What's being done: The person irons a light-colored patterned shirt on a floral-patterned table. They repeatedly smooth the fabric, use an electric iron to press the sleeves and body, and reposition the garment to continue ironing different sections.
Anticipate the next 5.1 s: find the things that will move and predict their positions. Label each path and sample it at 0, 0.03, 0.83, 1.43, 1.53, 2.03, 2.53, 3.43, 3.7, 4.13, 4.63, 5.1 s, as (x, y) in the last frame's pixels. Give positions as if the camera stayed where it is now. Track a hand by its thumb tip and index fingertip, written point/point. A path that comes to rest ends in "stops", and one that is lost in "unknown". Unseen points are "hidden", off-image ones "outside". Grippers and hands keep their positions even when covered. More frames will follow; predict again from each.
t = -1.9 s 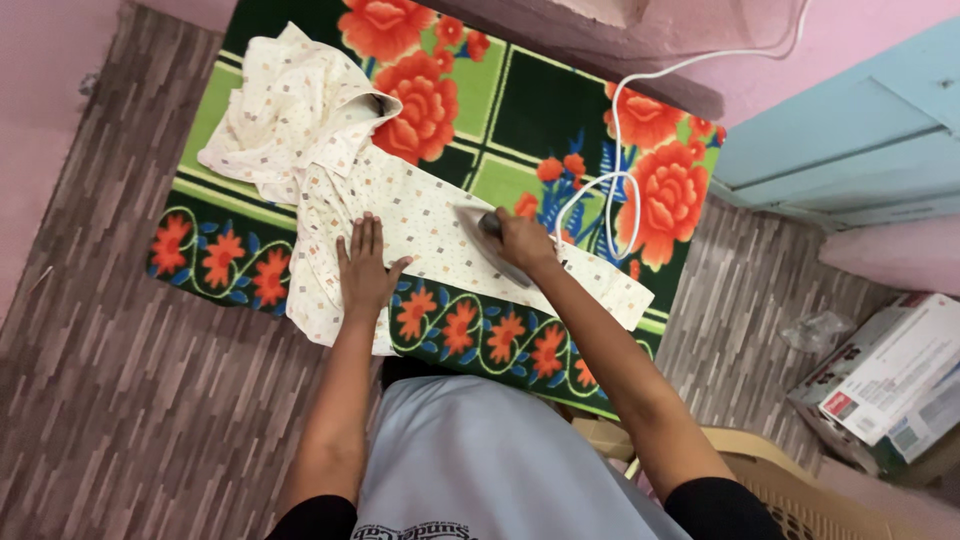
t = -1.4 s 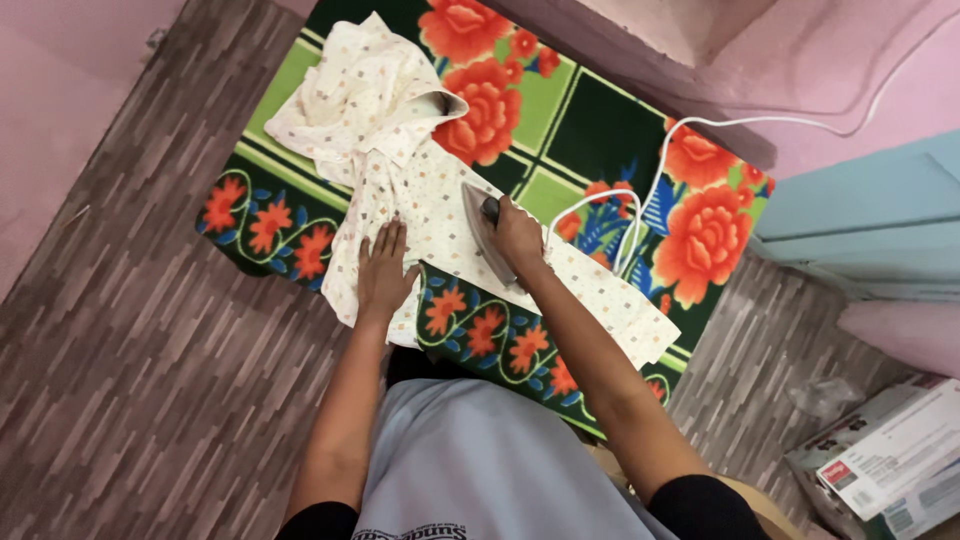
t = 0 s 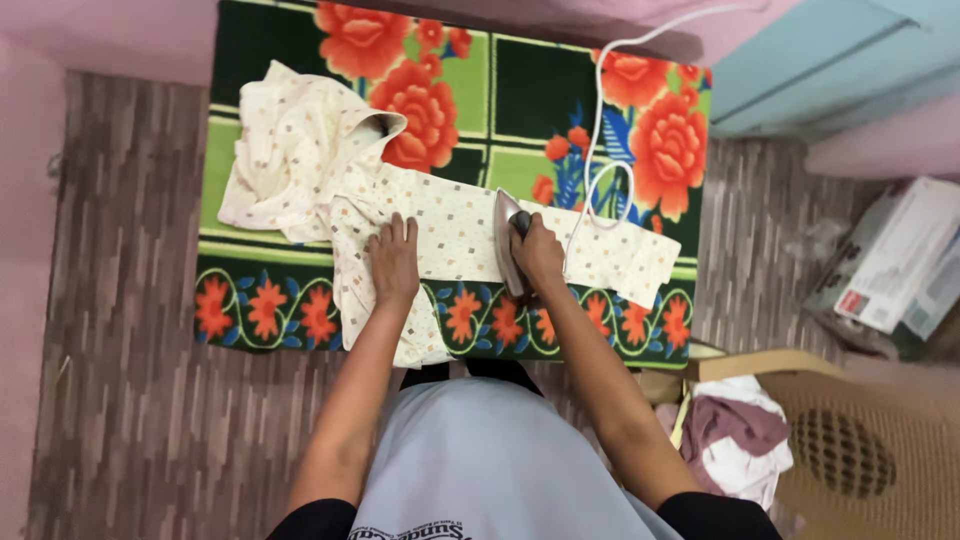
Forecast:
electric iron with white cord: (513, 240) (515, 241) (538, 273) (597, 273) (597, 279) (619, 256) (646, 263) (671, 250) (637, 261) (650, 258) (610, 259) (640, 262)
left hand: (405, 253)/(407, 221) (406, 251)/(409, 215) (400, 240)/(438, 204) (509, 261)/(496, 204) (529, 274)/(517, 211) (543, 282)/(548, 214) (549, 257)/(579, 219) (591, 276)/(593, 221) (594, 275)/(593, 220) (591, 262)/(578, 214) (573, 261)/(558, 211) (588, 261)/(572, 213)
right hand: (510, 230)/(530, 226) (513, 228)/(533, 225) (542, 256)/(563, 263) (594, 262)/(607, 252) (599, 275)/(609, 262) (623, 249)/(636, 236) (654, 250)/(671, 242) (682, 228)/(692, 235) (650, 245)/(664, 248) (660, 241)/(680, 239) (619, 255)/(625, 238) (649, 248)/(665, 241)

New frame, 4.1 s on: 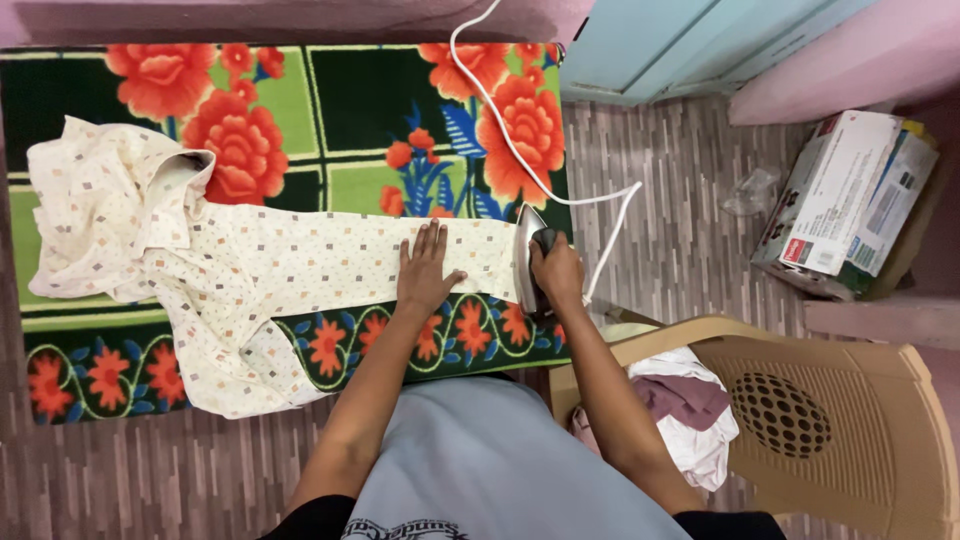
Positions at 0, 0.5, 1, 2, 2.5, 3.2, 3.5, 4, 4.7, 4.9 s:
electric iron with white cord: (533, 258) (487, 266) (521, 264) (515, 218) (502, 163) stops
cream patterned shirt: (213, 252) (213, 252) (213, 252) (213, 252) (213, 252) (213, 252) (209, 265) (233, 267) (214, 266) (165, 232)
left hand: (465, 274)/(441, 226) (445, 276)/(416, 226) (461, 274)/(433, 225) (452, 279)/(425, 230) (425, 274)/(387, 231) (357, 286)/(319, 242) (283, 276)/(245, 235) (208, 248)/(215, 226) (193, 280)/(202, 262) (87, 211)/(94, 208)
right hand: (532, 240)/(557, 233) (486, 263)/(494, 242) (518, 250)/(540, 238) (512, 206)/(533, 197) (510, 176)/(522, 163) (507, 250)/(515, 225) (512, 251)/(520, 237) (519, 267)/(524, 255) (502, 267)/(508, 253) (457, 231)/(460, 217)

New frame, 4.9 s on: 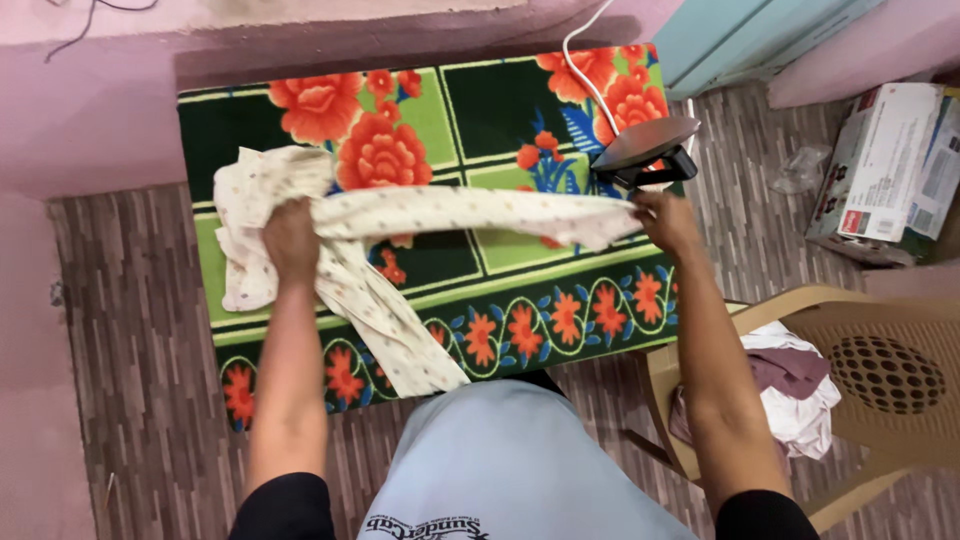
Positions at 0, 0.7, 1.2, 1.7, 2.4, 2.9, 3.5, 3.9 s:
cream patterned shirt: (333, 233) (373, 259) (361, 255) (377, 270) (387, 272) (410, 265) stops
left hand: (302, 210)/(307, 207) (404, 324)/(393, 302) (332, 308)/(337, 281) (404, 340)/(405, 310) (500, 293)/(493, 248) (503, 302)/(478, 249) (628, 265)/(619, 219) (624, 266)/(618, 220)
right hand: (634, 213)/(635, 200) (652, 267)/(653, 254) (620, 252)/(635, 245) (662, 227)/(673, 222) (634, 229)/(613, 210) (659, 218)/(655, 210) (664, 227)/(659, 216) (656, 206)/(655, 207)

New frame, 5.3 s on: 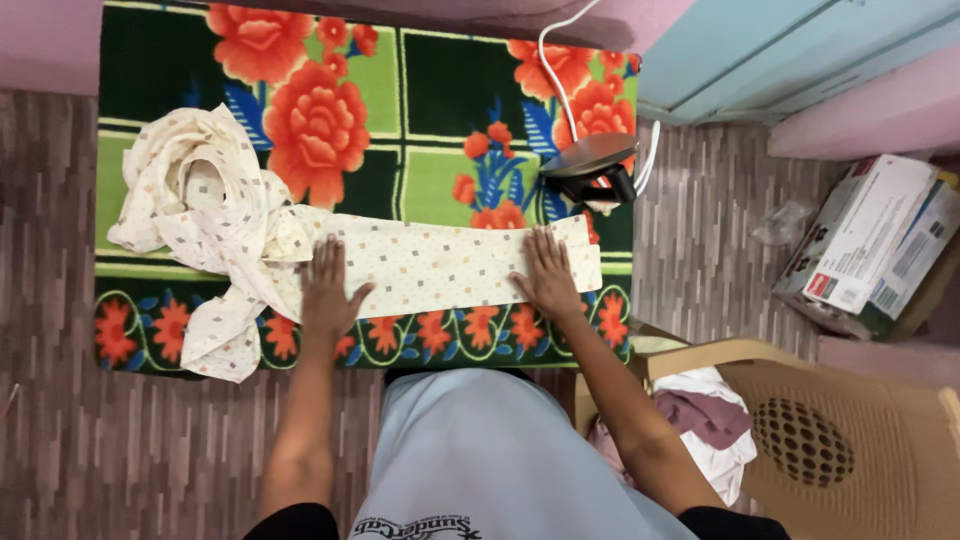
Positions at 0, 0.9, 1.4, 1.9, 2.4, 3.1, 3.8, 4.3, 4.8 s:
electric iron with white cord: (591, 166) (591, 166) (580, 188) (579, 181) (545, 193) (381, 264) (366, 253) (372, 235) (362, 253)
cream patterned shirt: (282, 243) (282, 243) (282, 243) (282, 243) (282, 243) (282, 243) (282, 243) (282, 243) (263, 223)
left hand: (374, 284)/(337, 241) (411, 267)/(390, 223) (556, 257)/(543, 214) (572, 240)/(556, 195) (505, 254)/(493, 248) (332, 291)/(321, 229) (288, 335)/(295, 310) (284, 288)/(290, 252) (286, 301)/(297, 257)
right hand: (509, 274)/(527, 233) (497, 246)/(527, 227) (583, 214)/(618, 202) (595, 194)/(602, 190) (559, 195)/(579, 189) (368, 256)/(385, 237) (348, 239)/(365, 226) (356, 213)/(374, 203) (346, 234)/(364, 219)

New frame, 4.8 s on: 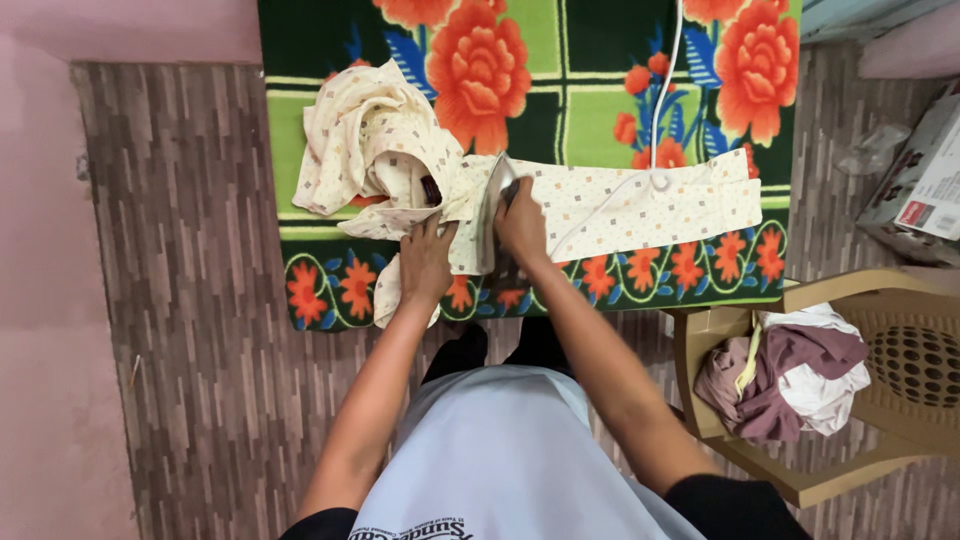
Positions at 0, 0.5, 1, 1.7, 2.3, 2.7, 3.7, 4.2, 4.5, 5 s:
electric iron with white cord: (499, 214) (493, 240) (505, 203) (516, 226) (540, 214) (557, 198) (593, 242) (624, 207) (638, 237) (680, 192)
left hand: (443, 266)/(454, 222) (448, 266)/(454, 222) (439, 262)/(450, 224) (450, 265)/(457, 222) (454, 254)/(476, 181) (441, 255)/(472, 184) (474, 254)/(471, 178) (547, 247)/(516, 182) (569, 248)/(554, 181) (585, 250)/(588, 173)
right hand: (504, 197)/(521, 181) (497, 226)/(513, 212) (508, 181)/(526, 166) (517, 214)/(534, 198) (542, 199)/(559, 183) (560, 176)/(577, 166) (593, 226)/(612, 214) (629, 193)/(647, 183) (636, 222)/(650, 208) (678, 186)/(691, 167)

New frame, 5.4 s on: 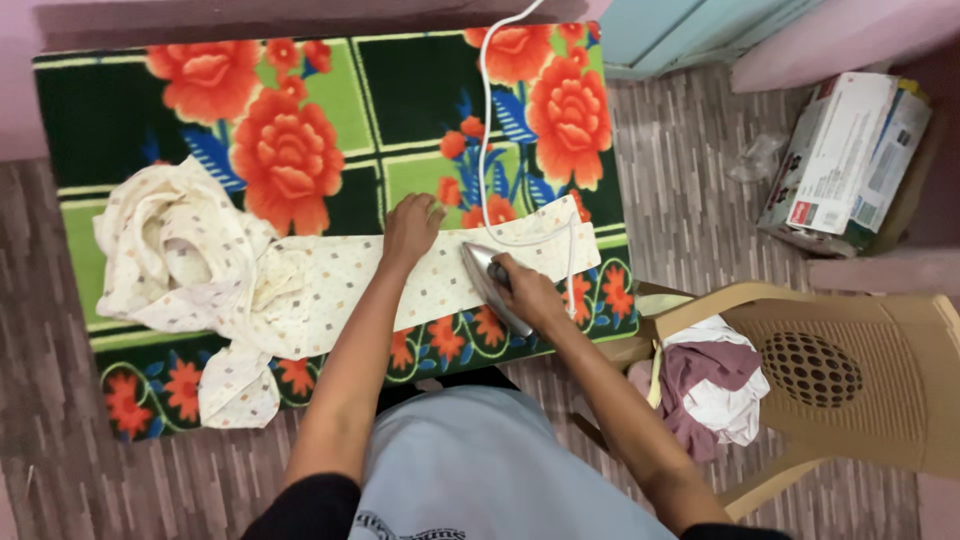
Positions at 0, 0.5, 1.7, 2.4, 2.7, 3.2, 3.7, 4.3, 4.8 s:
electric iron with white cord: (492, 285) (495, 266) (516, 265) (459, 264) (377, 290) (304, 322) (292, 315) (370, 299) (422, 289)
left hand: (444, 210)/(432, 203) (503, 174)/(494, 185) (441, 279)/(411, 234) (351, 327)/(307, 279) (308, 342)/(270, 297) (269, 346)/(259, 311) (246, 359)/(232, 311) (252, 359)/(259, 314) (288, 326)/(269, 305)
right hand: (497, 283)/(497, 260) (495, 273)/(495, 251) (514, 257)/(524, 238) (459, 244)/(477, 232) (375, 281)/(388, 262) (298, 314)/(312, 294) (289, 305)/(308, 284) (369, 285)/(387, 269) (420, 274)/(439, 258)

